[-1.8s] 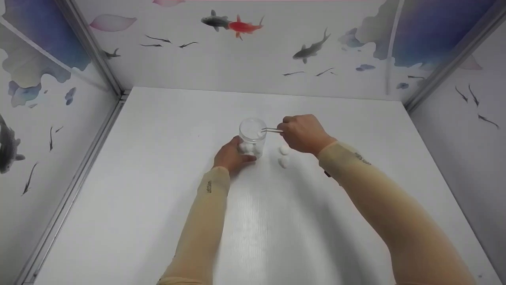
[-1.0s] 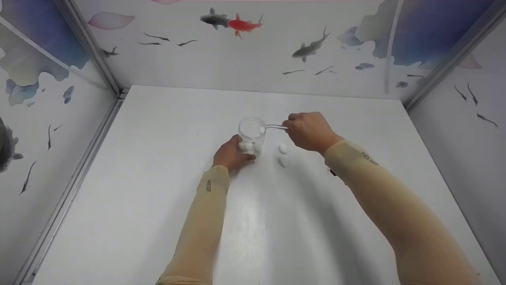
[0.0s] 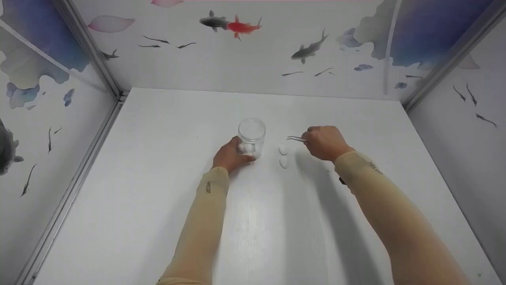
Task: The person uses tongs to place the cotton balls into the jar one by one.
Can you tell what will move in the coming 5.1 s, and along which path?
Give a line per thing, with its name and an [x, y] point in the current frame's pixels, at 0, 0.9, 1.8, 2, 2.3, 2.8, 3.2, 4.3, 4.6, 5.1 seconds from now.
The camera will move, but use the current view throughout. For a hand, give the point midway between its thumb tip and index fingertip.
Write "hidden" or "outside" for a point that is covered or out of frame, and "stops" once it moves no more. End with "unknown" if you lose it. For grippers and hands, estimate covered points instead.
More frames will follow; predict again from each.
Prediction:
metal tweezers: [299, 139] [293, 151] [297, 145] [300, 142] [303, 138] [290, 122] [270, 122] [269, 125] [279, 124] [299, 147]
white cotton ball: [283, 150] [283, 150] [287, 145] [289, 141] [292, 136] [278, 121] [257, 122] [256, 126] hidden hidden
right hand: [308, 142] [302, 154] [307, 148] [309, 146] [313, 141] [300, 127] [281, 125] [280, 128] [289, 128] [308, 150]

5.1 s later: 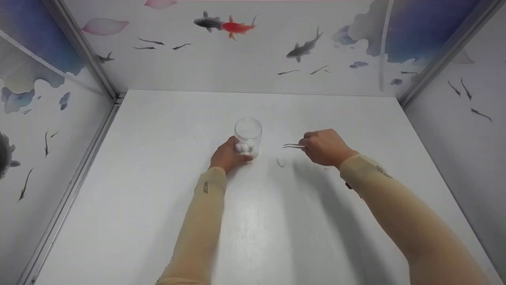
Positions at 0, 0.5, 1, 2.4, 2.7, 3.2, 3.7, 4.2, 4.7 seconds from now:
metal tweezers: [296, 146] [294, 157] [293, 161] [294, 131] [281, 120] [266, 125] stops
white cotton ball: [281, 162] [281, 162] [281, 161] [282, 130] [268, 119] [254, 125] [253, 126] [253, 127] [254, 130]
right hand: [305, 149] [305, 159] [302, 164] [304, 135] [291, 124] [276, 128] stops

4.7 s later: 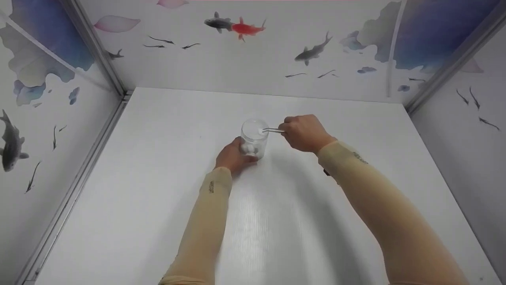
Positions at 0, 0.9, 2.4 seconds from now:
metal tweezers: [275, 130] [282, 124] [289, 150]
right hand: [284, 133] [293, 129] [298, 155]

